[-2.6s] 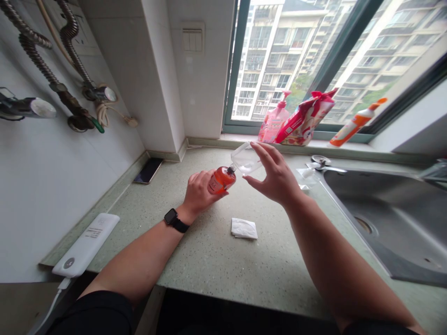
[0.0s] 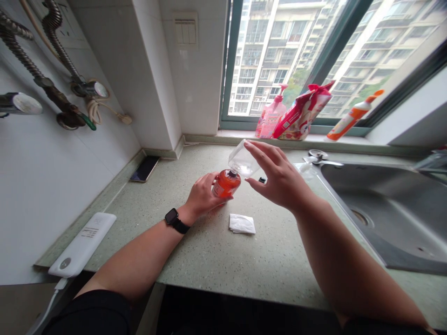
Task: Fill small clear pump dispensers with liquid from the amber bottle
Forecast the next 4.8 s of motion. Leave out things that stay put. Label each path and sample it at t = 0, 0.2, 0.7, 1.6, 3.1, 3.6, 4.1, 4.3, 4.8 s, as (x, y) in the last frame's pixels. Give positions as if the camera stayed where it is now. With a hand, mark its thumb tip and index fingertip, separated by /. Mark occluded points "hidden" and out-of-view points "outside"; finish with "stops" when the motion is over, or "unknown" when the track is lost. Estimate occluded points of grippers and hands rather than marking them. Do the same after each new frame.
amber bottle: (226, 184) (226, 184) (226, 185) (223, 181) (212, 174) stops
small clear square dispenser bottle: (243, 159) (242, 160) (244, 160) (245, 160) (244, 182) (239, 187) (237, 190) stops
left hand: (235, 199)/(224, 176) (235, 199)/(224, 177) (235, 200)/(224, 177) (232, 195)/(221, 174) (218, 184)/(206, 164) (234, 200)/(227, 173) (235, 203)/(229, 177) stops
right hand: (250, 176)/(244, 141) (249, 176)/(243, 142) (250, 176)/(245, 141) (248, 175)/(244, 146) (247, 193)/(252, 179) (245, 199)/(245, 183) (257, 186)/(255, 175) (273, 181)/(276, 173) (276, 185)/(277, 182)

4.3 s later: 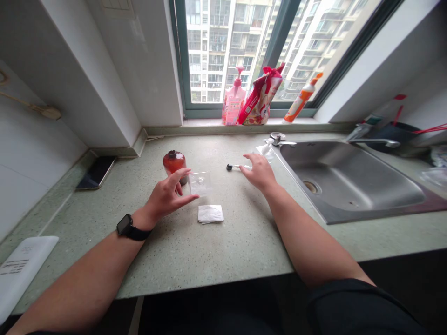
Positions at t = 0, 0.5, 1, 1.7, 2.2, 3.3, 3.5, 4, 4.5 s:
white pump head with tube: (242, 167) (241, 167) (214, 171) (207, 178) (202, 183) (197, 176) (196, 176) (197, 177) (201, 180)
right hand: (239, 167)/(240, 158) (243, 170)/(243, 167) (227, 173)/(228, 170) (217, 184)/(218, 170) (211, 190)/(211, 174) (231, 176)/(212, 168) (230, 171)/(217, 164) (226, 172)/(217, 163) (222, 177)/(213, 165)

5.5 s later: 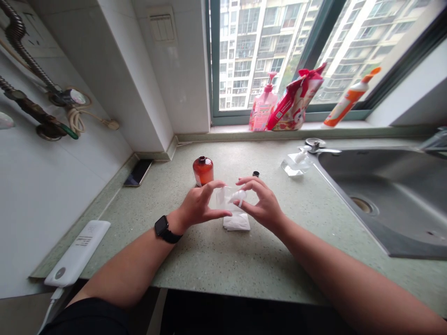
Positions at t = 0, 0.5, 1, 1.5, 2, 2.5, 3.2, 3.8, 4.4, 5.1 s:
small clear square dispenser bottle: (228, 199) (227, 199) (201, 171) (164, 165) stops
white pump head with tube: (237, 196) (237, 196) (195, 163) (159, 158) (161, 160) stops
small clear square dispenser bottle: (295, 165) (295, 165) (295, 165) (295, 165) (295, 165) (295, 165) (297, 163) (253, 172) (231, 196) (230, 198)
white pump head with tube: (302, 154) (302, 154) (302, 154) (302, 154) (302, 154) (302, 154) (306, 153) (260, 158) (232, 187) (232, 185)
left hand: (232, 217)/(223, 185) (231, 217)/(223, 185) (195, 183)/(181, 160) (167, 165)/(150, 158) (172, 169)/(156, 161) (171, 163)/(162, 157) (217, 197)/(203, 204) (221, 197)/(218, 187) (230, 205)/(224, 187) (232, 206)/(224, 187)
right hand: (233, 200)/(241, 196) (234, 201)/(233, 195) (243, 192)/(243, 172) (239, 193)/(239, 174) (237, 198)/(233, 178) (249, 185)/(247, 169) (288, 165)/(312, 155) (254, 177)/(262, 159) (232, 207)/(229, 181) (227, 192)/(229, 188)

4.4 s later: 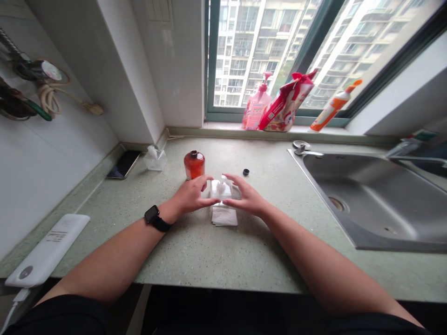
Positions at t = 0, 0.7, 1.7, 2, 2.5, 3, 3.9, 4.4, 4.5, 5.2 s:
white pump head with tube: (222, 183) (223, 181) (224, 181) (224, 181) (225, 181) (226, 178) (239, 173) (246, 176) (246, 177) (252, 180)
right hand: (221, 203)/(220, 177) (217, 188)/(219, 184) (215, 190)/(218, 183) (225, 188)/(226, 181) (224, 185)/(226, 174) (218, 186)/(216, 179) (235, 179)/(234, 171) (240, 183)/(240, 174) (240, 184)/(240, 177) (245, 185)/(244, 180)

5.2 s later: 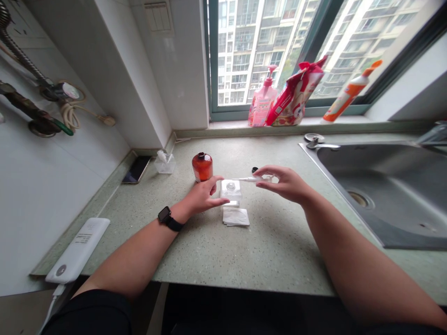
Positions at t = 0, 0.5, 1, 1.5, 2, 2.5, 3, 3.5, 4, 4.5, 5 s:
amber bottle: (203, 167) (203, 167) (203, 167) (203, 167) (203, 167) (203, 167) (203, 167) (202, 170) (216, 177) (219, 178) (220, 180)
small clear square dispenser bottle: (230, 192) (230, 192) (231, 192) (230, 192) (230, 192) (230, 192) (231, 193) (241, 175) (251, 164) (253, 166) (253, 170)
white pump head with tube: (261, 180) (279, 165) (278, 171) (277, 171) (272, 170) (272, 170) (272, 170) (272, 170) (272, 170) (272, 170) hidden
left hand: (229, 202)/(224, 181) (228, 202)/(224, 182) (228, 201)/(224, 181) (228, 201)/(224, 182) (228, 201)/(223, 181) (229, 203)/(223, 178) (206, 175)/(189, 155) (209, 180)/(200, 165) (219, 190)/(212, 169) (218, 191)/(216, 170) (221, 192)/(217, 170)
right hand: (254, 184)/(253, 179) (271, 169)/(272, 162) (272, 172)/(272, 171) (272, 174)/(271, 172) (275, 168)/(273, 163) (238, 203)/(235, 177) (234, 205)/(234, 188) (240, 186)/(245, 170) (250, 177)/(261, 158) (253, 177)/(259, 154) (255, 179)/(255, 158)

